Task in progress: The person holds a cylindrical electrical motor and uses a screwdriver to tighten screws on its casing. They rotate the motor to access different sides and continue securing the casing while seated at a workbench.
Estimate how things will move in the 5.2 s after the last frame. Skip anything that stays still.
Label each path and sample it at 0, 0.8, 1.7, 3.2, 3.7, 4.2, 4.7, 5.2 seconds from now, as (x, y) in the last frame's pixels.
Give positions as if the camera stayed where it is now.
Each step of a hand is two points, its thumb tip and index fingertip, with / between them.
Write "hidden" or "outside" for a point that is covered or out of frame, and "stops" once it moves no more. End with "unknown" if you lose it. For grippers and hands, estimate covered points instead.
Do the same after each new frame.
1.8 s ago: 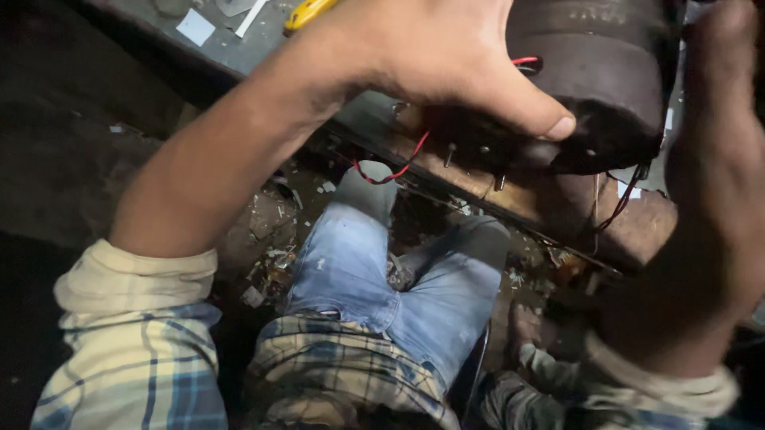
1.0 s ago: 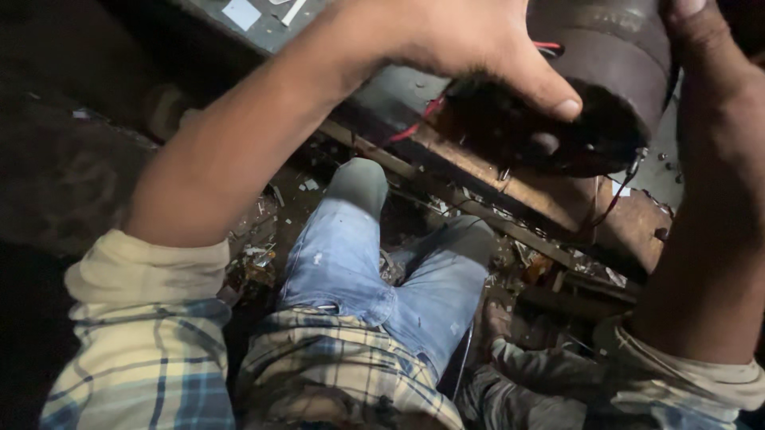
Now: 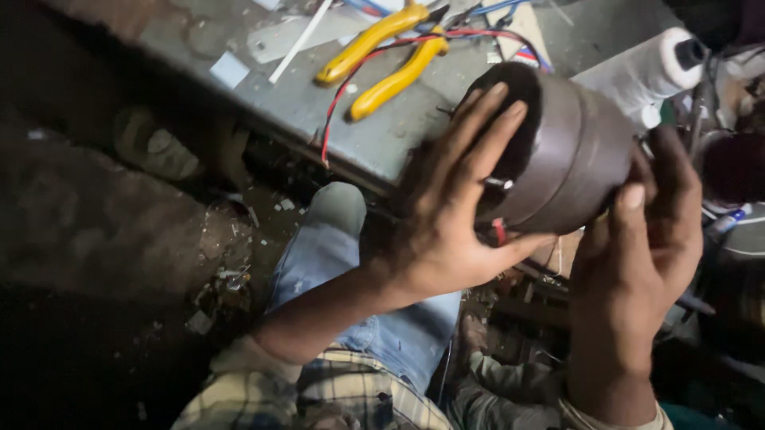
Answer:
brown cylindrical electric motor: (544, 149) (558, 186) (569, 228) (574, 216) (572, 220) (569, 222) stops
left hand: (544, 237)/(500, 116) (590, 247)/(572, 122) (608, 208)/(637, 156) (639, 232)/(654, 142) (624, 247)/(647, 151) (605, 272)/(647, 162) (602, 286)/(639, 160) (598, 274)/(630, 150)
right hand: (630, 190)/(663, 138) (660, 221)/(663, 215) (637, 248)/(632, 258) (636, 244)/(640, 252) (637, 244)/(637, 251) (640, 246)/(634, 252) (642, 243)/(632, 249) (646, 237)/(638, 247)

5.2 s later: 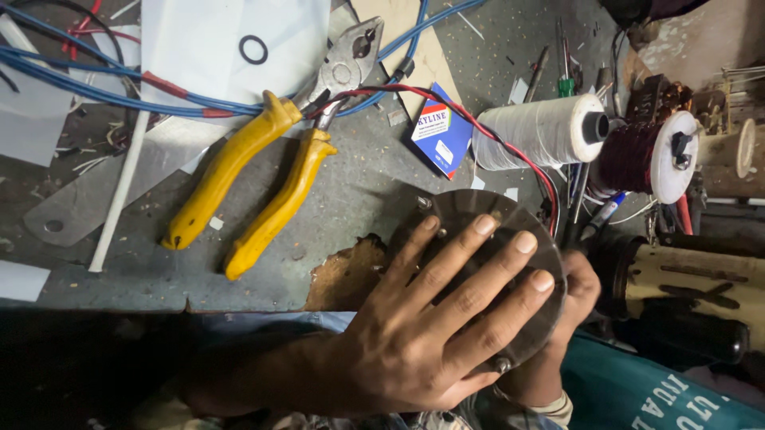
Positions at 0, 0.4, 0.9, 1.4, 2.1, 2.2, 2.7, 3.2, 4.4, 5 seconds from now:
brown cylindrical electric motor: (480, 272) (481, 269) (482, 266) (479, 264) (473, 257) (474, 254) (459, 248) (462, 266) (447, 255) (446, 257)
long casing bolt: hidden hidden hidden hidden hidden hidden (538, 275) (523, 263) (519, 259) (536, 278)
left hand: (511, 369)/(541, 285) (528, 373)/(542, 276) (522, 366)/(541, 277) (509, 370)/(538, 268) (497, 361)/(522, 255) (489, 363)/(510, 249) (455, 335)/(454, 215) (440, 325)/(437, 204) (427, 314)/(423, 189) (422, 310)/(422, 188)
right hand: (550, 258)/(543, 265) (536, 267)/(557, 266) (551, 275)/(550, 258) (539, 277)/(552, 267) (546, 280)/(548, 264) (561, 284)/(542, 269) (529, 256)/(532, 247) (512, 245)/(506, 241) (494, 236)/(489, 235) (501, 247)/(497, 241)

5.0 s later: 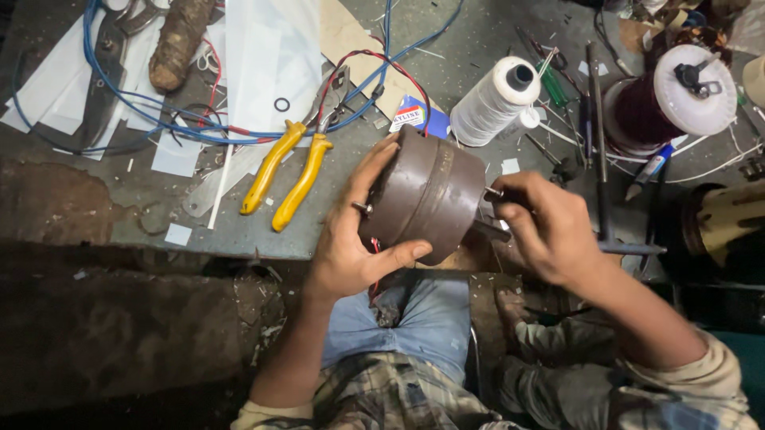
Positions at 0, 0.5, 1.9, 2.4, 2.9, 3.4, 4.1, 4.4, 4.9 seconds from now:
T-handle socket wrench: (599, 149) (601, 145) (510, 281) (466, 286) (447, 249) (509, 267) (482, 252) (454, 249) (456, 251)
right hand: (503, 199)/(502, 198) (602, 190)/(622, 168) (443, 350)/(479, 316) (435, 335)/(467, 298) (420, 335)/(449, 296) (433, 331)/(470, 298) (439, 328)/(469, 290) (430, 328)/(453, 286) (423, 329)/(450, 292)

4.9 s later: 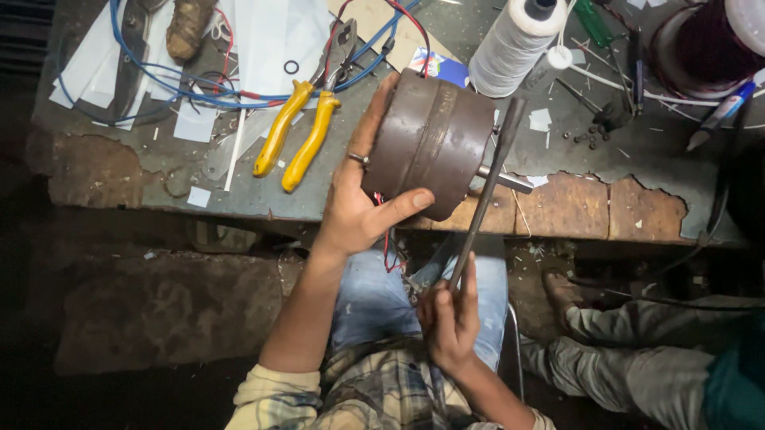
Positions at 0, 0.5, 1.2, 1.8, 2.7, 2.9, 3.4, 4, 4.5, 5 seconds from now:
brown cylindrical electric motor: (429, 145) (429, 145) (429, 146) (428, 144) (420, 145) (434, 141) (427, 120) (450, 164) (455, 169) (433, 180)
T-handle socket wrench: (480, 213) (479, 214) (512, 228) (471, 209) (644, 72) (687, 106) stops
left hand: (430, 195)/(381, 94) (430, 197)/(381, 95) (429, 195)/(380, 96) (430, 196)/(381, 94) (428, 201)/(377, 88) (400, 201)/(363, 74) (305, 211)/(326, 120) (367, 253)/(315, 214) (419, 224)/(459, 83) (447, 233)/(377, 139)
right hand: (448, 296)/(476, 258) (446, 295)/(476, 258) (451, 295)/(479, 256) (444, 291)/(469, 254) (659, 108)/(673, 79) (668, 106)/(679, 75) (389, 153)/(482, 81) (481, 230)/(513, 116) (496, 239)/(515, 161) (587, 157)/(599, 127)

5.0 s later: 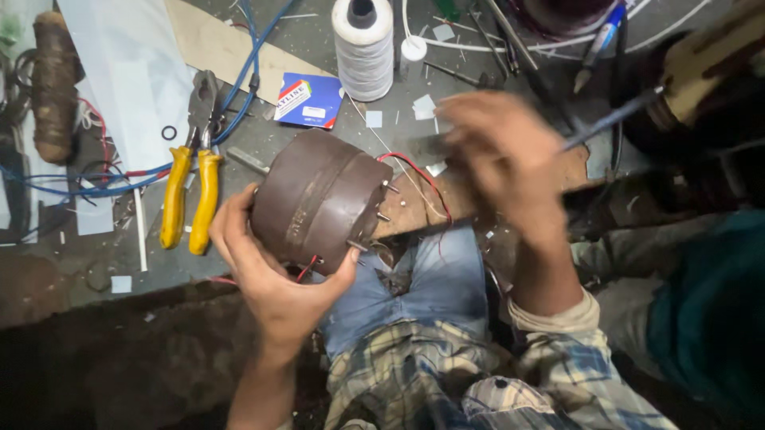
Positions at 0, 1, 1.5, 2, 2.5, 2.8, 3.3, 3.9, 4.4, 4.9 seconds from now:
brown cylindrical electric motor: (320, 203) (336, 186) (338, 182) (331, 179) stops
small metal nut: hidden hidden hidden hidden hidden hidden hidden hidden (436, 203) (383, 212)
left hand: (354, 245)/(247, 186) (382, 223)/(264, 171) (377, 220)/(261, 168) (353, 233)/(260, 181) (357, 228)/(264, 177) (354, 230)/(263, 177) (355, 234)/(261, 178) (360, 232)/(266, 179) (360, 231)/(265, 178) (354, 235)/(261, 181)
right hand: (459, 136)/(453, 109) (494, 118)/(498, 103) (491, 122)/(491, 110) (468, 173)/(478, 168) (382, 209)/(399, 195) (376, 215)/(390, 191) (523, 131)/(530, 122) (503, 125)/(502, 115) (457, 200)/(457, 187) (393, 225)/(402, 212)

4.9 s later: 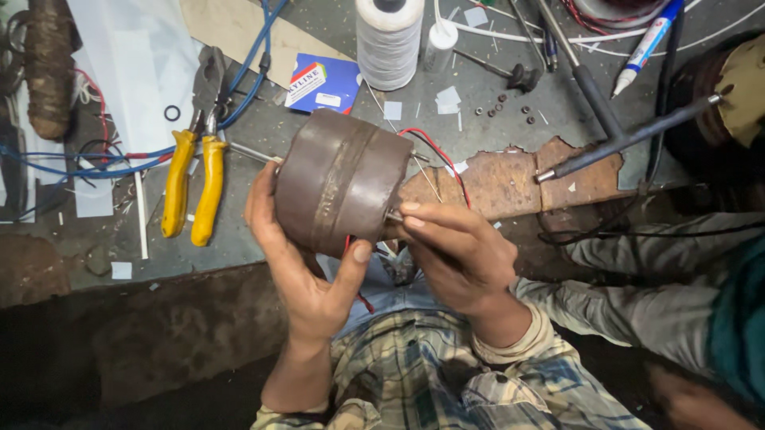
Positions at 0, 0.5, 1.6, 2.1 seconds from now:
left hand: (365, 242)/(268, 178) (364, 244)/(268, 179) (375, 239)/(272, 177) (378, 232)/(279, 170)
right hand: (406, 230)/(417, 220) (397, 234)/(411, 212) (524, 101)/(526, 89) (453, 208)/(465, 195)

